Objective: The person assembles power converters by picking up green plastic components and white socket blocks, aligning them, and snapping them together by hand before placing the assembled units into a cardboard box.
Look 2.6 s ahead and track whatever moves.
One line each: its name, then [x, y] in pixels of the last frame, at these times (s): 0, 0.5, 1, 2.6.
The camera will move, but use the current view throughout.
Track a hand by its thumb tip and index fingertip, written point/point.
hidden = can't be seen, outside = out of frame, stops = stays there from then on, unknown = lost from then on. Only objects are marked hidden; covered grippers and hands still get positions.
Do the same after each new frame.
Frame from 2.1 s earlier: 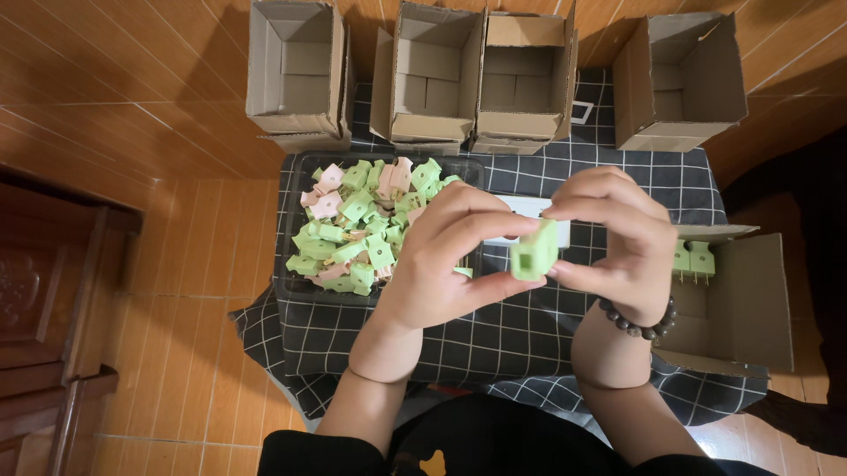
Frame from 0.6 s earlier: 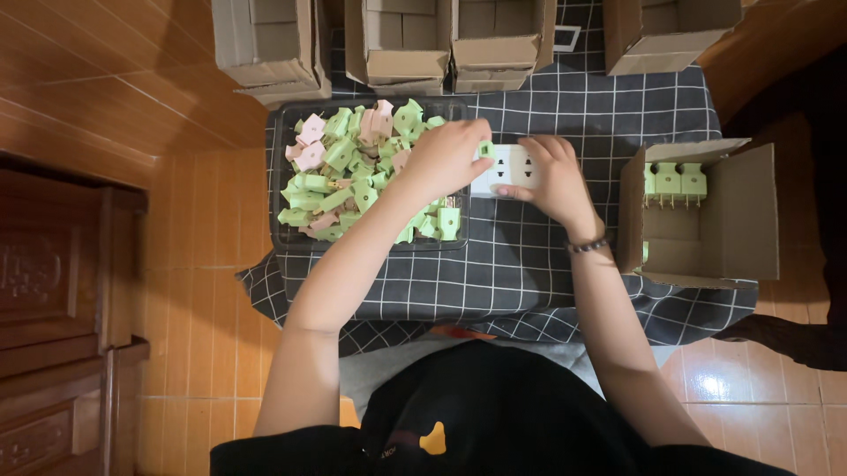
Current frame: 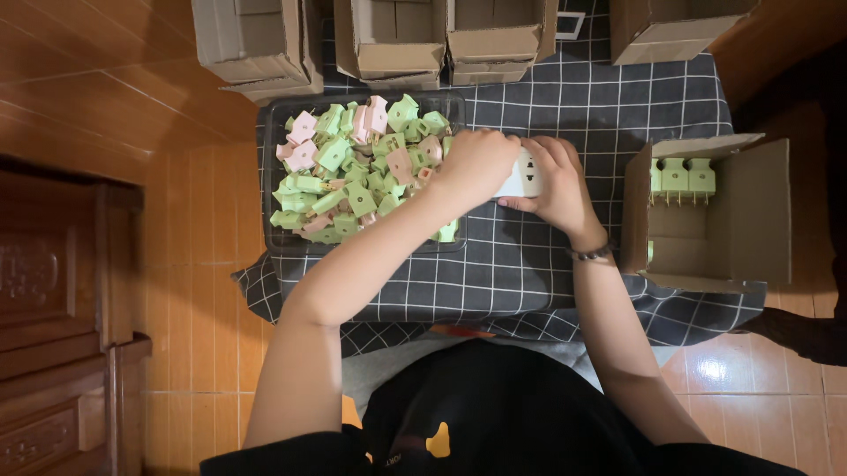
green two-prong plug: [499, 157] [508, 156] [518, 154] [544, 179]
left hand: [507, 168]/[503, 157] [512, 170]/[506, 168] [518, 167]/[523, 166] [556, 197]/[553, 159]
right hand: [499, 204]/[521, 142] [499, 207]/[521, 142] [503, 205]/[530, 137] [519, 207]/[551, 135]

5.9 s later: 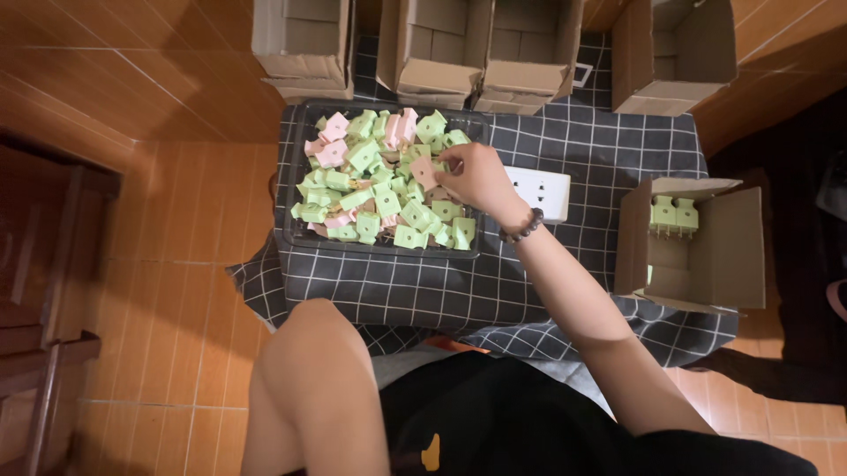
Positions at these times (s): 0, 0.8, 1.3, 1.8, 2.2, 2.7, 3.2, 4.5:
green two-prong plug: [451, 164] [552, 149] [598, 178] [588, 181] [590, 188] [582, 184] [573, 195] [569, 188]
right hand: [433, 181]/[435, 165] [563, 163]/[571, 129] [624, 190]/[626, 156] [592, 209]/[608, 164] [599, 214]/[608, 167] [589, 205]/[603, 163] [564, 198]/[568, 158] [571, 216]/[596, 166]

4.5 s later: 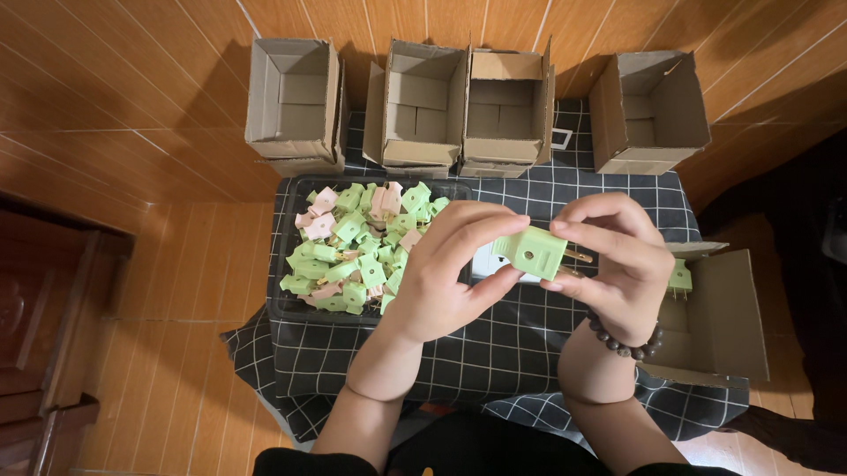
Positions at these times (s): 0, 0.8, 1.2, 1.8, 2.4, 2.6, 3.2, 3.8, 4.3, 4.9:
left hand: [522, 260]/[526, 224] [527, 258]/[529, 222] [524, 270]/[518, 225] [518, 257]/[525, 225] [531, 266]/[539, 226] [535, 265]/[540, 223] [531, 281]/[514, 229] [515, 256]/[513, 224] [514, 267]/[506, 226] [505, 256]/[508, 206]
right hand: [539, 275]/[558, 228] [529, 279]/[547, 237] [542, 281]/[556, 230] [538, 256]/[554, 212] [524, 260]/[531, 213] [528, 260]/[535, 210] [548, 269]/[550, 235] [550, 262]/[547, 233] [542, 261]/[550, 236] [539, 263]/[562, 228]

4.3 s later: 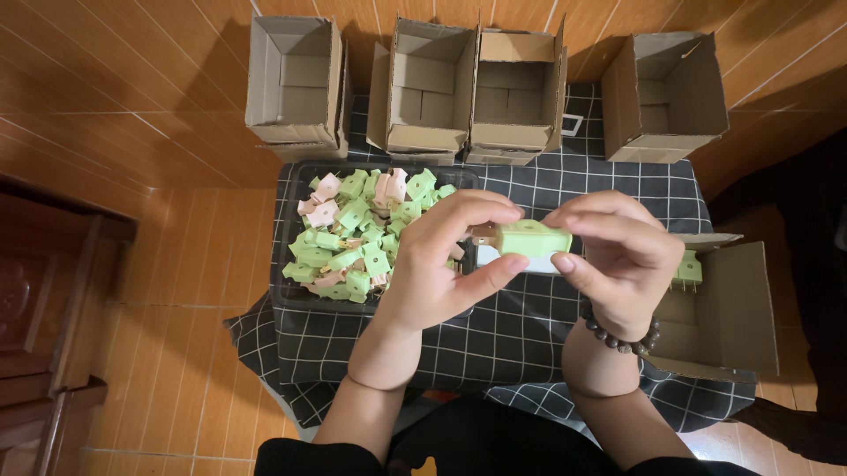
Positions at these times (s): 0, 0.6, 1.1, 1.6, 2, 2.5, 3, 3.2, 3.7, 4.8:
left hand: [524, 258]/[517, 215] [515, 247]/[520, 194] [524, 261]/[510, 199] [530, 263]/[511, 191] [522, 247]/[523, 208] [530, 262]/[526, 223] [534, 257]/[521, 212] [519, 239]/[515, 213] [526, 257]/[518, 217] [530, 261]/[517, 211]
right hand: [553, 252]/[562, 226] [549, 254]/[574, 218] [543, 243]/[563, 202] [560, 255]/[594, 200] [567, 247]/[591, 202] [564, 233]/[563, 201] [567, 227]/[559, 196] [567, 241]/[573, 209] [557, 257]/[571, 238] [552, 244]/[573, 206]

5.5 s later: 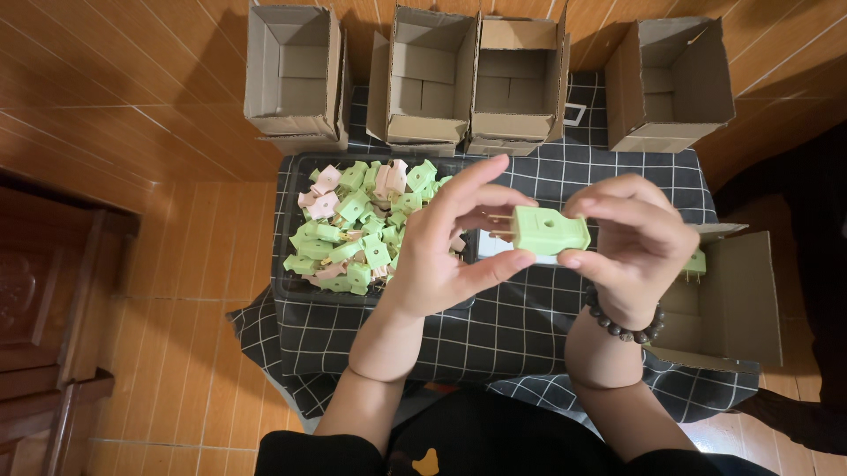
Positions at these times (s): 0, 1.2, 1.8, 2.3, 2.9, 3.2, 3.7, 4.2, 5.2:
green two-prong plug: [549, 230] [535, 227] [549, 243] [534, 189] hidden hidden hidden [527, 255] [679, 318]
left hand: [530, 257]/[507, 166] [539, 244]/[532, 223] [547, 243]/[540, 227] [543, 208]/[546, 192] [509, 224]/[514, 225] [531, 225]/[526, 225] [517, 230]/[518, 206] [555, 268]/[535, 235] [564, 349]/[571, 328]
right hand: [560, 256]/[588, 203] [516, 258]/[546, 205] [518, 257]/[546, 210] [520, 257]/[549, 206] [519, 257]/[548, 203] [519, 254]/[547, 200] [521, 244]/[549, 202] [551, 259]/[570, 226] [683, 310]/[684, 304]

